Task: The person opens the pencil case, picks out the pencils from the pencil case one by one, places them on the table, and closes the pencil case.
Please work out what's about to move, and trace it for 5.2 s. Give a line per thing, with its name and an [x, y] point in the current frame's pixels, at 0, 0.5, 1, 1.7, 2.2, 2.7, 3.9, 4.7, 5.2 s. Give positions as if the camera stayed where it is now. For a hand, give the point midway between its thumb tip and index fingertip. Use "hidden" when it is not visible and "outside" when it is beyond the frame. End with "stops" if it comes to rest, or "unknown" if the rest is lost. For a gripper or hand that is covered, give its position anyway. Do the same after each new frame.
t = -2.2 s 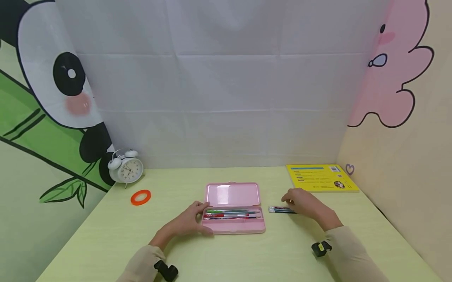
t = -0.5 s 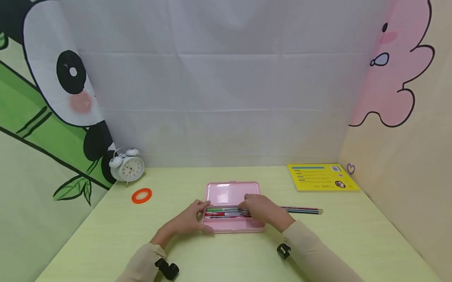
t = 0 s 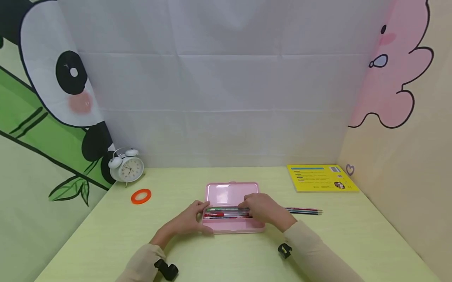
teal striped pencil: [232, 208] [236, 206] [259, 202] [286, 204] [291, 212] [296, 218] [296, 216] stops
right hand: [237, 209] [243, 207] [262, 203] [285, 206] [289, 215] [296, 218] [292, 216] stops

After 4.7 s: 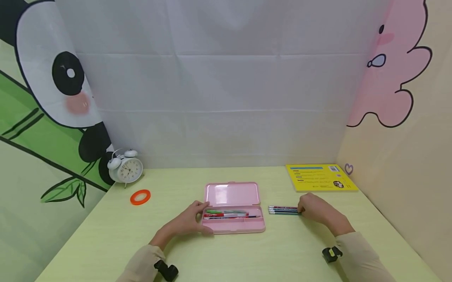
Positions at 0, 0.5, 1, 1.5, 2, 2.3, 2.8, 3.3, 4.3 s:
dark blue striped pencil: [232, 217] [232, 217] [232, 217] [232, 217] [232, 217] [232, 217] [233, 217] [234, 214] [242, 203]
right hand: [292, 213] [292, 213] [290, 213] [266, 209] [245, 212] [242, 214] [241, 215] [242, 213] [245, 208]

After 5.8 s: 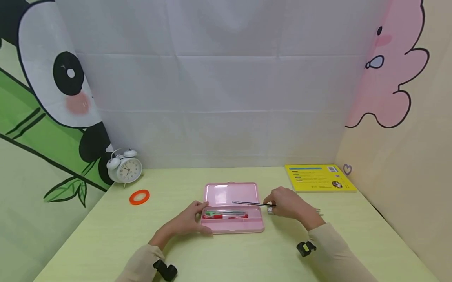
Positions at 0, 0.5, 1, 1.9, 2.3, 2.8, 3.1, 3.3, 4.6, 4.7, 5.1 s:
dark blue striped pencil: [260, 204] [270, 208] [285, 207] [293, 219] stops
right hand: [261, 206] [272, 210] [285, 212] [292, 220] [296, 217] [296, 216] [295, 215] [295, 215] [263, 202] [258, 200] [253, 196]

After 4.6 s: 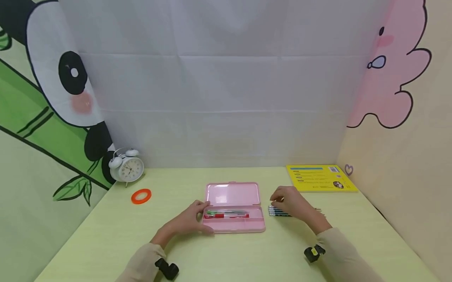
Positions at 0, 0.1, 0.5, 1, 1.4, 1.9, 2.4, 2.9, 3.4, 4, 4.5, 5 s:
right hand: [265, 202] [259, 199] [254, 195] [252, 196] [249, 197] [251, 196] [251, 189] [252, 190] [252, 199] [251, 210] [247, 215] [245, 216]

